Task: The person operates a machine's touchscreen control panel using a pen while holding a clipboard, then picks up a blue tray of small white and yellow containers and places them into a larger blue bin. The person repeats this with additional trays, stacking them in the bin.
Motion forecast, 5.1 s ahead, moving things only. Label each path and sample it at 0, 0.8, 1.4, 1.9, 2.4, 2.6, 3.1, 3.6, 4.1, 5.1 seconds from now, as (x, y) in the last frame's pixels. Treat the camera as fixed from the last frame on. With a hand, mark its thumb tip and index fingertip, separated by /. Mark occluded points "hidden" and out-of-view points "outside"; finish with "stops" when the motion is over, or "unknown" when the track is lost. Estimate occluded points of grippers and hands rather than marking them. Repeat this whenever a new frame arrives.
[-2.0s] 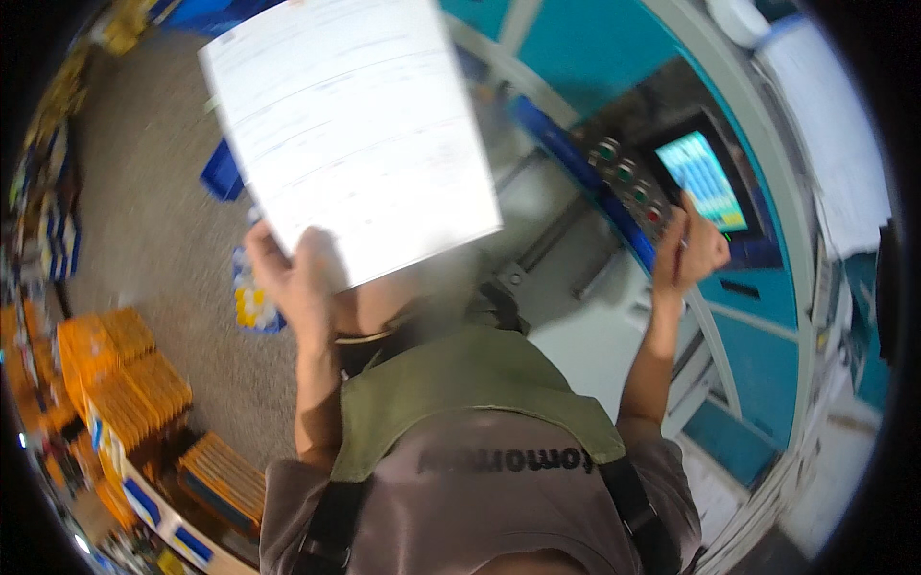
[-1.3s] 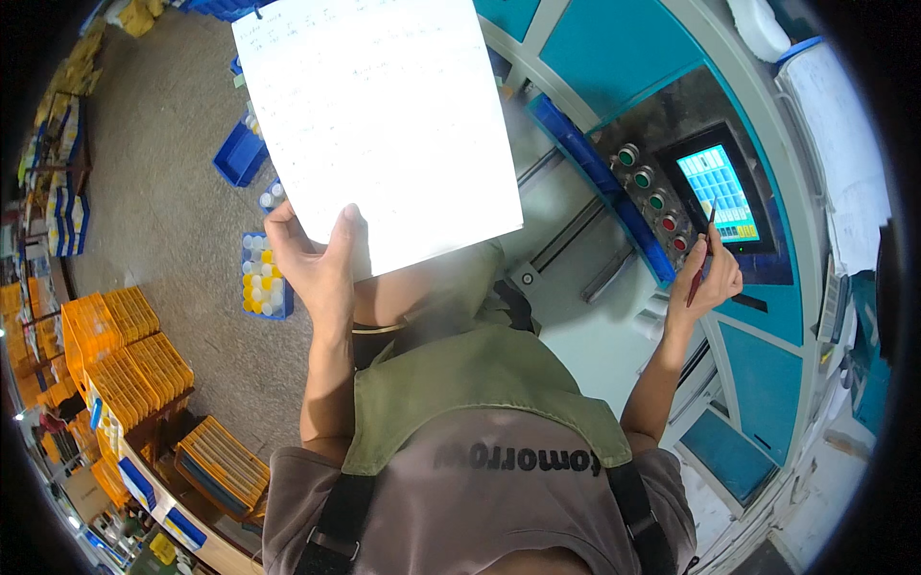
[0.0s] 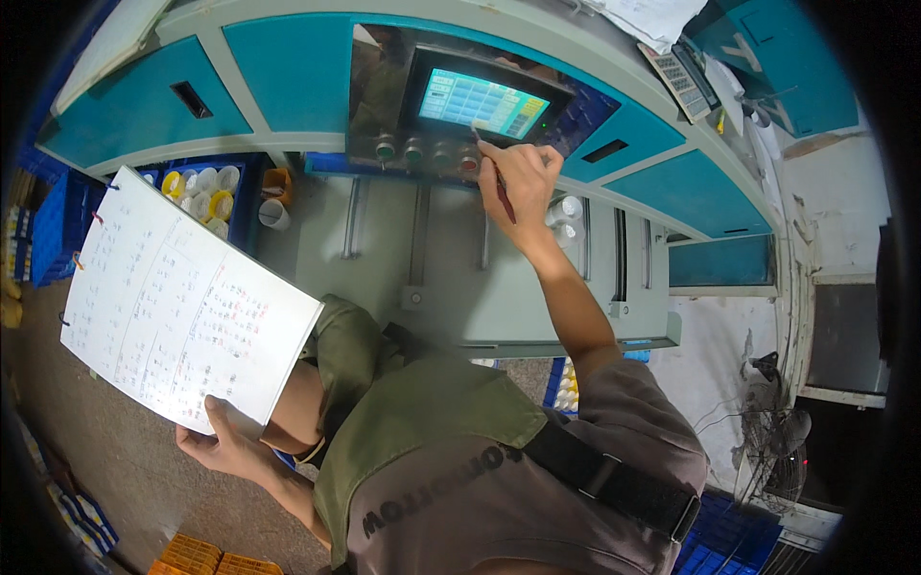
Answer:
dark red pen: (495, 174) (500, 168) (509, 174) (512, 177) (504, 172) (506, 178) (502, 167) (516, 179) (516, 171) (526, 182)
right hand: (487, 159)/(483, 143) (496, 154)/(492, 140) (507, 159)/(502, 146) (507, 159)/(503, 145) (499, 158)/(495, 147) (502, 160)/(497, 148) (495, 152)/(493, 138) (511, 166)/(507, 152) (510, 154)/(507, 141) (520, 164)/(517, 150)

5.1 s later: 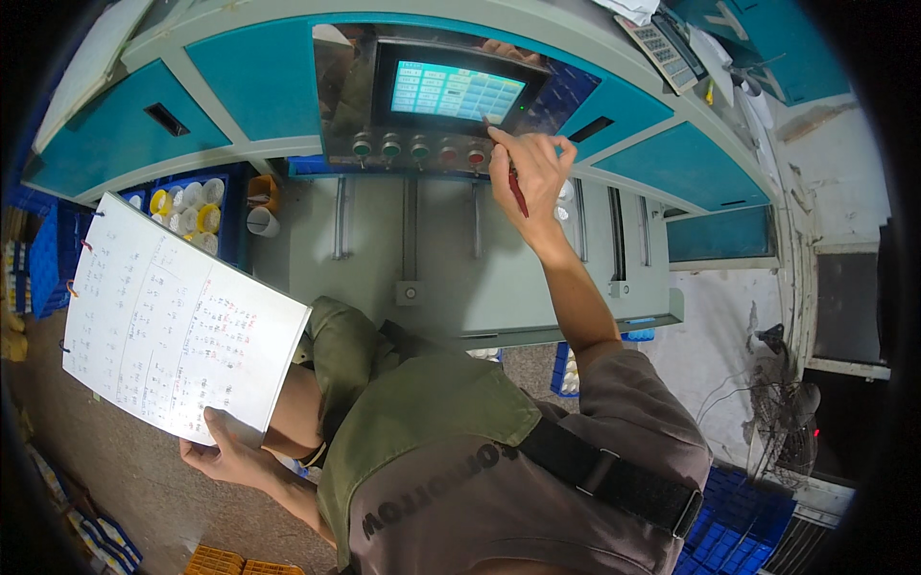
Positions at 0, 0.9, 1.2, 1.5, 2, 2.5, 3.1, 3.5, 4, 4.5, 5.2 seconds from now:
ring-bound white notebook: (180, 322) (181, 321) (180, 322) (181, 322) (181, 321) (180, 318) (181, 321) (180, 319) (178, 321) (186, 340) (188, 341)
dark red pen: (508, 167) (500, 160) (499, 162) (506, 172) (501, 157) (456, 149) (476, 162) (483, 156) (451, 156) (467, 143) hidden
left hand: (204, 411)/(190, 422) (203, 409)/(190, 422) (203, 411)/(190, 422) (203, 411)/(190, 422) (203, 411)/(191, 422) (206, 410)/(191, 421) (205, 411)/(192, 422) (205, 411)/(192, 422) (206, 411)/(198, 423) (234, 423)/(195, 420) (240, 408)/(192, 412)
right hand: (500, 149)/(496, 135) (495, 143)/(490, 130) (492, 144)/(486, 132) (502, 154)/(495, 143) (495, 143)/(489, 128) (451, 139)/(441, 123) (469, 148)/(464, 138) (477, 139)/(471, 125) (441, 138)/(432, 124) (453, 132)/(445, 115) (609, 111)/(603, 89)

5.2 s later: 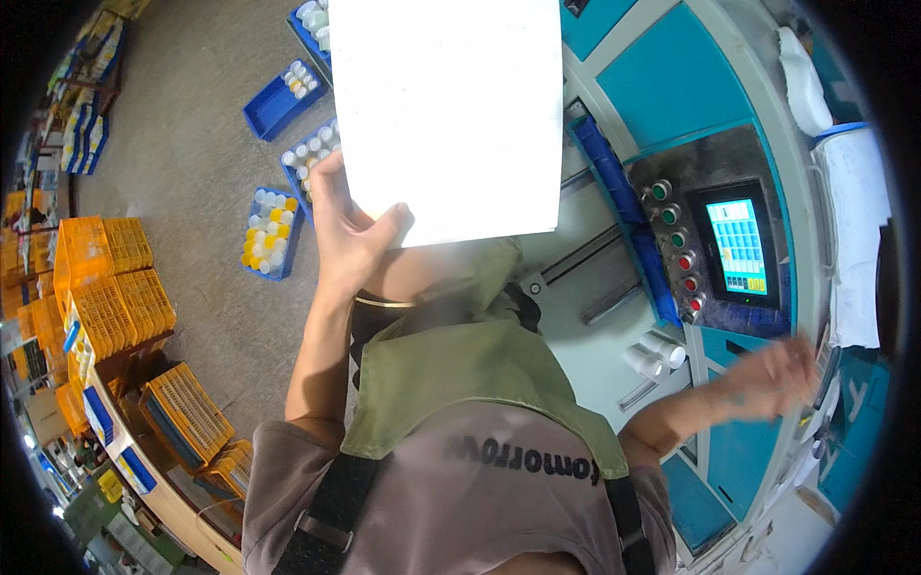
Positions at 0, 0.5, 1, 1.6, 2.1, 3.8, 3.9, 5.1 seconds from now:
ring-bound white notebook: (448, 112) (453, 122) (439, 94) (427, 92) stops
dark red pen: hidden hidden (785, 548) (708, 279) (709, 292) stops
left hand: (405, 203)/(356, 147) (392, 210)/(355, 147) (366, 212)/(337, 155) (340, 206)/(310, 150) (342, 206)/(311, 146) stops

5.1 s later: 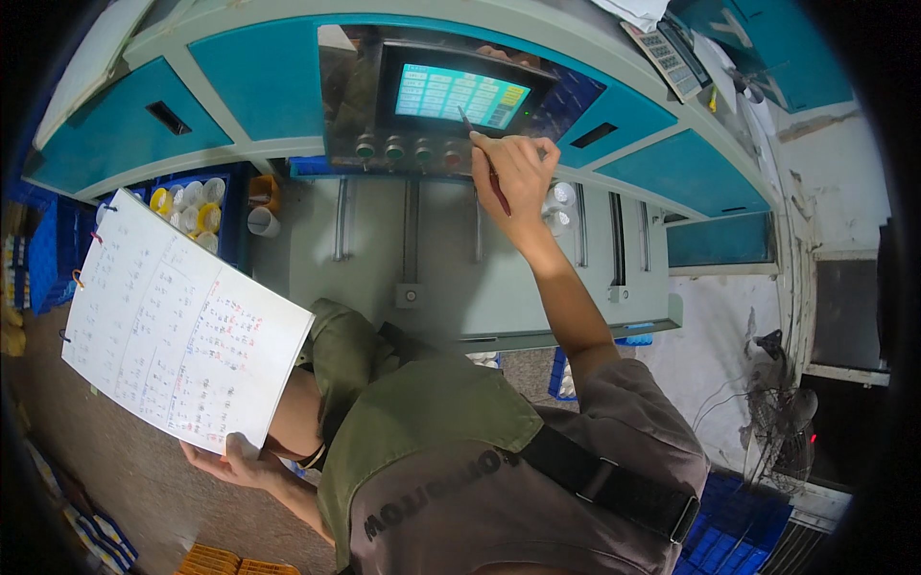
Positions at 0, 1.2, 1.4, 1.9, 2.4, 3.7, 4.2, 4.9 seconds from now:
dark red pen: (486, 164) (510, 164) (515, 173) (503, 165) (461, 152) (471, 172) (478, 164) (484, 164)
right hand: (484, 153)/(479, 142) (504, 150)/(501, 138) (509, 156)/(504, 144) (498, 153)/(495, 141) (453, 144)/(450, 130) (464, 153)/(456, 144) (455, 146)/(452, 136) (475, 149)/(468, 133)

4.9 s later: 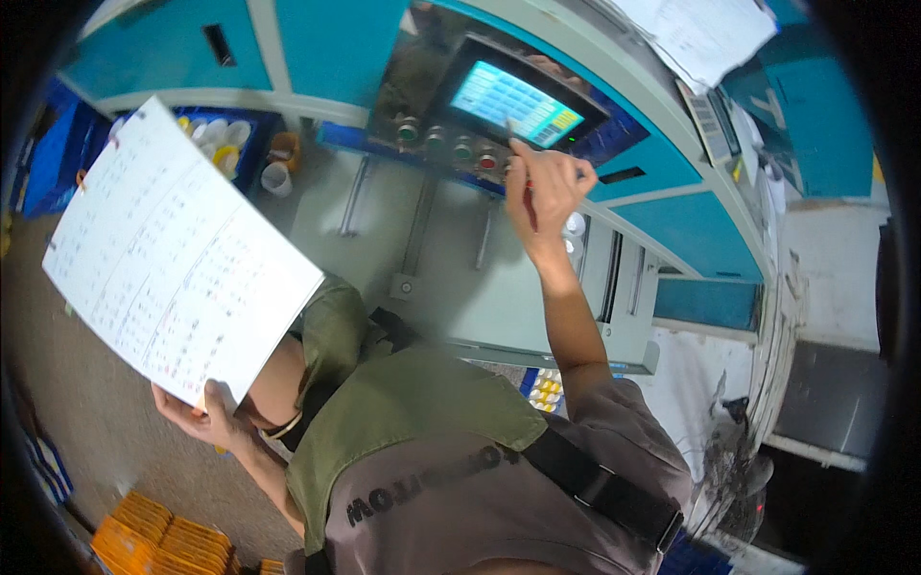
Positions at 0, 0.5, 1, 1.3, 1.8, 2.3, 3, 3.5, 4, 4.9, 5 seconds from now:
dark red pen: (524, 178) (510, 169) (520, 184) (510, 180) (490, 162) (509, 163) (532, 178) (522, 184) (531, 171) (555, 186) (557, 184)
right hand: (518, 162)/(517, 145) (510, 156)/(508, 142) (521, 166)/(519, 154) (507, 160)/(506, 149) (490, 152)/(483, 138) (506, 148)/(506, 138) (529, 155)/(528, 144) (519, 165)/(519, 154) (527, 155)/(529, 145) (551, 166)/(552, 153) (555, 167)/(555, 154)

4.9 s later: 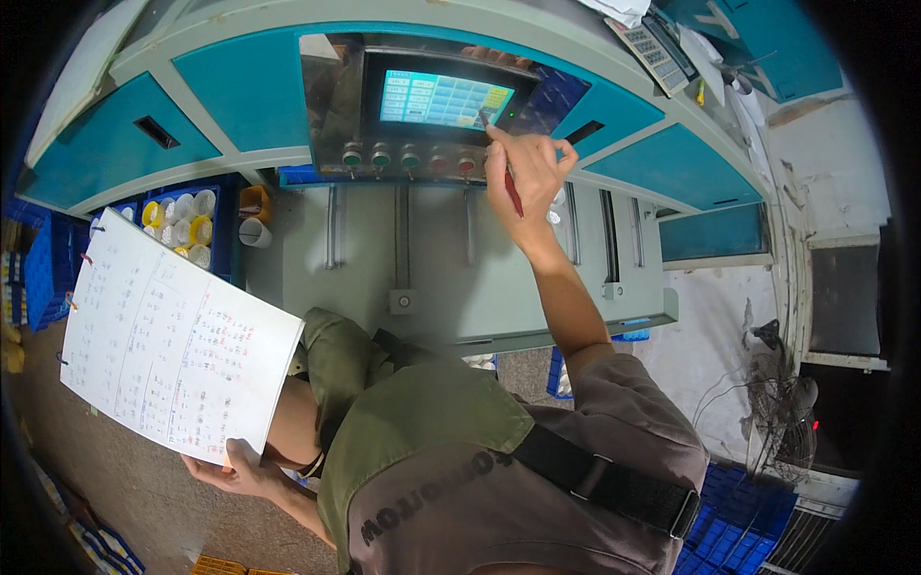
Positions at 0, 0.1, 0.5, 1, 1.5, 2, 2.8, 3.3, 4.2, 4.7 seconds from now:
dark red pen: (504, 165) (505, 163) (486, 177) (493, 169) (517, 172) (521, 175) (459, 166) (474, 161) (468, 172) (445, 183)
right hand: (494, 147)/(490, 134) (499, 147)/(494, 135) (479, 159)/(473, 149) (486, 152)/(482, 141) (510, 153)/(505, 139) (514, 154)/(510, 140) (452, 152)/(447, 139) (461, 143)/(457, 133) (460, 158)/(457, 148) (430, 159)/(424, 152)

